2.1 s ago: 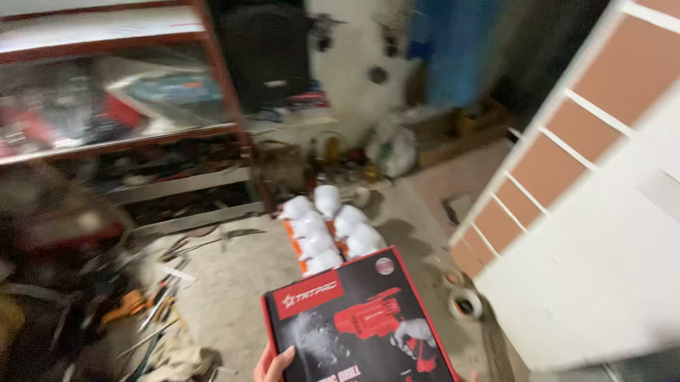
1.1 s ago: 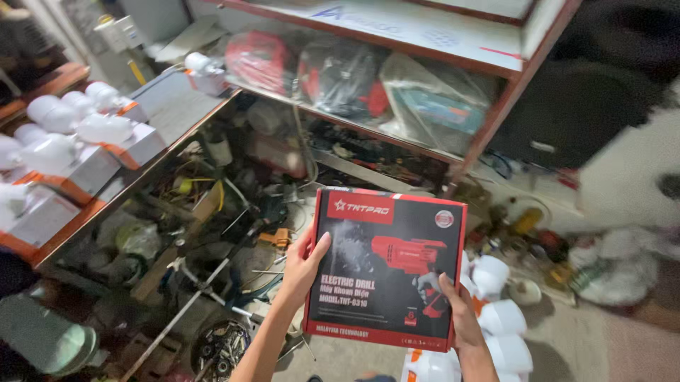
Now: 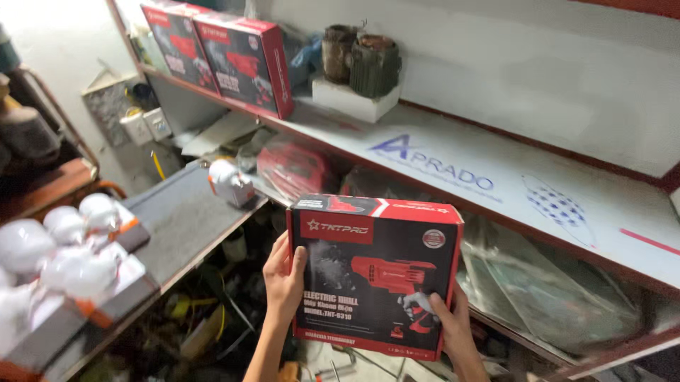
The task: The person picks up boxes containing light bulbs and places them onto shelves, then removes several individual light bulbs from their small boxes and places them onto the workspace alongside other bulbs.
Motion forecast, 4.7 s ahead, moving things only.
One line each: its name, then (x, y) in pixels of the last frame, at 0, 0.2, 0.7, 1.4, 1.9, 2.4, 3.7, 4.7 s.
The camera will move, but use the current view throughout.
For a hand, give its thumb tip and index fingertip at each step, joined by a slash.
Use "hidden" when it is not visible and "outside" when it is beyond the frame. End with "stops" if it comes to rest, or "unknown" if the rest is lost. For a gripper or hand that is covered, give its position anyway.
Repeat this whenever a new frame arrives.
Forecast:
red and black electric drill box: (372, 278) (347, 233) (349, 154) (344, 99) (339, 93) (338, 96) (330, 93) (312, 99)
left hand: (302, 248)/(300, 229) (283, 195)/(286, 183) (293, 117)/(294, 95) (302, 66)/(295, 45) (300, 35)/(282, 32) (290, 41)/(276, 39) (291, 29)/(286, 34) (231, 141)/(225, 130)
right hand: (436, 291)/(446, 279) (408, 253)/(415, 243) (404, 192)/(414, 188) (395, 128)/(400, 132) (365, 128)/(383, 126) (368, 129)/(380, 134) (356, 133)/(369, 135) (246, 134)/(234, 139)

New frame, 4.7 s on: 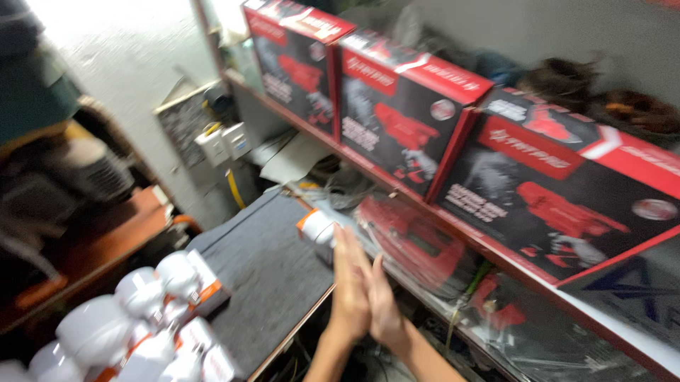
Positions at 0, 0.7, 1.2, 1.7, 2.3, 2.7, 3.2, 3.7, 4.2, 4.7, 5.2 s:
white LED bulb: (321, 228) (321, 228) (321, 228) (321, 228) (321, 228) (322, 231) (309, 252) (278, 253) (273, 282) (256, 298) (262, 297)
small white and orange bulb box: (310, 230) (310, 230) (310, 230) (310, 230) (310, 230) (310, 230) (327, 237) (320, 230) (289, 244) (273, 270) (267, 271)
left hand: (357, 264)/(341, 230) (306, 280)/(306, 256) (308, 290)/(291, 268) (293, 292)/(287, 271) (307, 280)/(302, 265) (333, 274)/(329, 266) (318, 258)/(295, 255) (299, 266)/(268, 263) (301, 289)/(257, 256) (287, 320)/(258, 281) (289, 327)/(266, 286)
right hand: (382, 259)/(348, 237) (336, 270)/(313, 255) (347, 268)/(343, 251) (344, 273)/(346, 261) (345, 257)/(357, 241) (339, 254)/(344, 250) (334, 283)/(326, 279) (322, 254)/(341, 225) (310, 244)/(281, 238) (285, 274)/(279, 258) (278, 286)/(272, 265)

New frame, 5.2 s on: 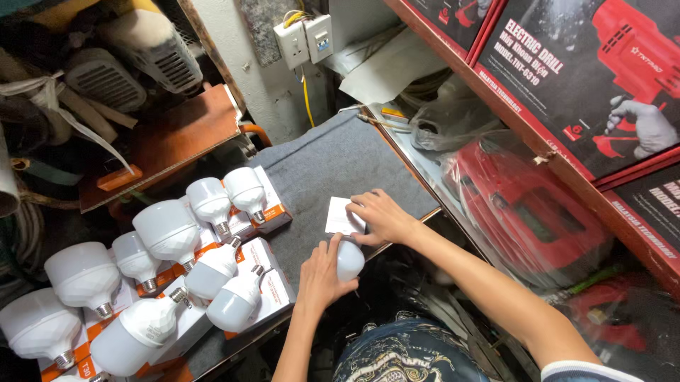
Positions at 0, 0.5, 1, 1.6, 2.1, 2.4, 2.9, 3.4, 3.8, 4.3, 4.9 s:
white LED bulb: (347, 260) (341, 264) (339, 281) (319, 292) (303, 252) (297, 260) (323, 246) hidden hidden hidden hidden
small white and orange bulb box: (344, 220) (340, 220) (350, 219) (357, 230) (353, 228) (346, 228) (342, 232) (340, 226) (345, 230) (346, 227) (340, 224)
left hand: (354, 282)/(339, 234) (352, 285)/(339, 233) (355, 285)/(344, 234) (358, 272)/(332, 230) (348, 232)/(316, 195) (342, 237)/(310, 205) (348, 246)/(336, 236) (316, 217)/(315, 200) (334, 227)/(316, 206) (345, 245)/(344, 238) (338, 241)/(333, 230)
right hand: (353, 238)/(351, 214) (357, 238)/(346, 206) (372, 188)/(377, 190) (371, 224)/(374, 196) (358, 225)/(360, 217) (359, 223)/(363, 223) (360, 223)/(360, 212) (355, 237)/(353, 216) (355, 241)/(357, 220) (361, 241)/(359, 229) (364, 229)/(358, 220)

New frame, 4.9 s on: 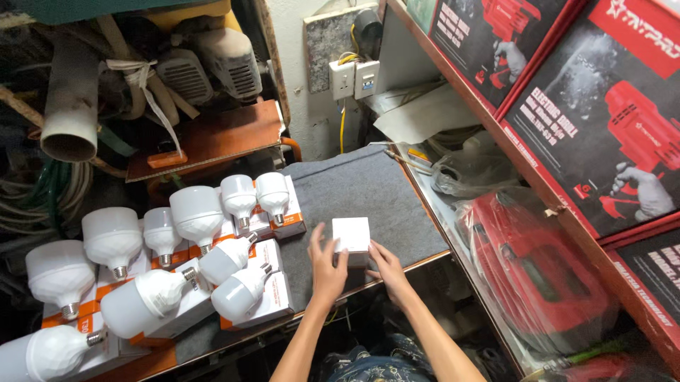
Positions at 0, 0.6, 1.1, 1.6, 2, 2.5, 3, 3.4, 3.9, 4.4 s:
small white and orange bulb box: (351, 240) (416, 231) (418, 230) (402, 226) (411, 220) stops
white LED bulb: (239, 294) (239, 294) (239, 294) (239, 294) (239, 294) (227, 301) (252, 313) (297, 297) (325, 286) (323, 287)
small white and orange bulb box: (270, 301) (270, 301) (270, 301) (270, 301) (270, 301) (258, 306) (270, 296) (314, 255) (331, 247) (329, 248)
left hand: (348, 253)/(345, 242) (408, 244)/(399, 227) (421, 250)/(409, 227) (392, 247)/(382, 228) (276, 285)/(269, 272) (237, 317)/(199, 298) (255, 338)/(237, 310) (291, 320)/(283, 281) (327, 305)/(318, 256) (321, 311)/(319, 258)
right hand: (373, 247)/(368, 240) (442, 240)/(437, 232) (439, 241)/(441, 231) (427, 232)/(426, 220) (315, 273)/(314, 257) (271, 321)/(271, 272) (287, 318)/(282, 265) (338, 271)/(302, 236) (344, 277)/(318, 238) (341, 258)/(334, 232)

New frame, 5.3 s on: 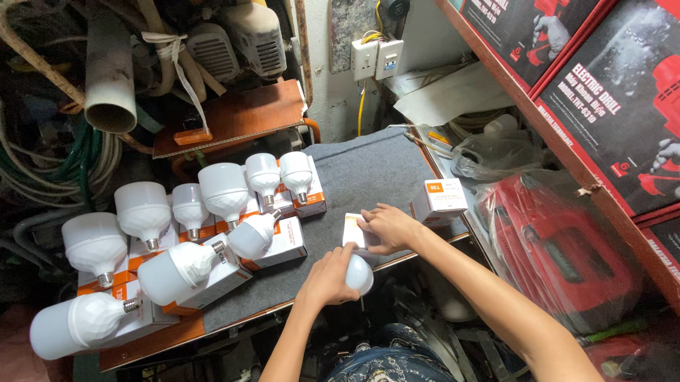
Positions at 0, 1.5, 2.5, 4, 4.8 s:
white LED bulb: (358, 276) (359, 274) (369, 252) (349, 208) hidden
small white and orange bulb box: (359, 233) (359, 229) (367, 213) (341, 200) (347, 211)
left hand: (355, 298)/(354, 247) (357, 297)/(355, 245) (372, 273)/(362, 234) (360, 220)/(343, 194) (343, 213)/(342, 204)
right hand: (372, 250)/(360, 220) (370, 235)/(377, 210) (385, 224)/(405, 189) (362, 217)/(364, 198) (360, 224)/(360, 212)

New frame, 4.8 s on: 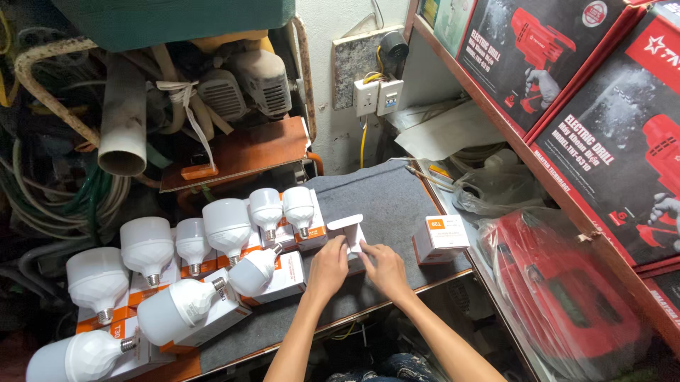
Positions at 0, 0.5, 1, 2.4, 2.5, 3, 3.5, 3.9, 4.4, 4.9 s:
small white and orange bulb box: (348, 242) (350, 248) (348, 246) (415, 249) (414, 248) (406, 248) stops
white LED bulb: (253, 272) (253, 272) (253, 272) (253, 272) (253, 272) (253, 272) (246, 276) (245, 274) (253, 285) (314, 312)
small white and orange bulb box: (283, 279) (283, 279) (283, 279) (283, 279) (283, 279) (283, 279) (273, 285) (281, 281) (297, 277) (325, 268)
left hand: (344, 245)/(343, 235) (345, 243)/(337, 233) (348, 259)/(346, 243) (405, 257)/(394, 248) (403, 257)/(393, 249) (319, 263)/(310, 252) (247, 299)/(231, 266) (255, 298)/(231, 264) (266, 303)/(251, 272) (324, 323)/(308, 267)
right hand: (361, 255)/(361, 243) (357, 256)/(358, 258) (359, 257)/(356, 255) (435, 276)/(436, 261) (434, 275)/(435, 262) (351, 273)/(349, 259) (290, 297)/(290, 258) (294, 300)/(283, 256) (323, 295)/(294, 255) (351, 296)/(309, 273)

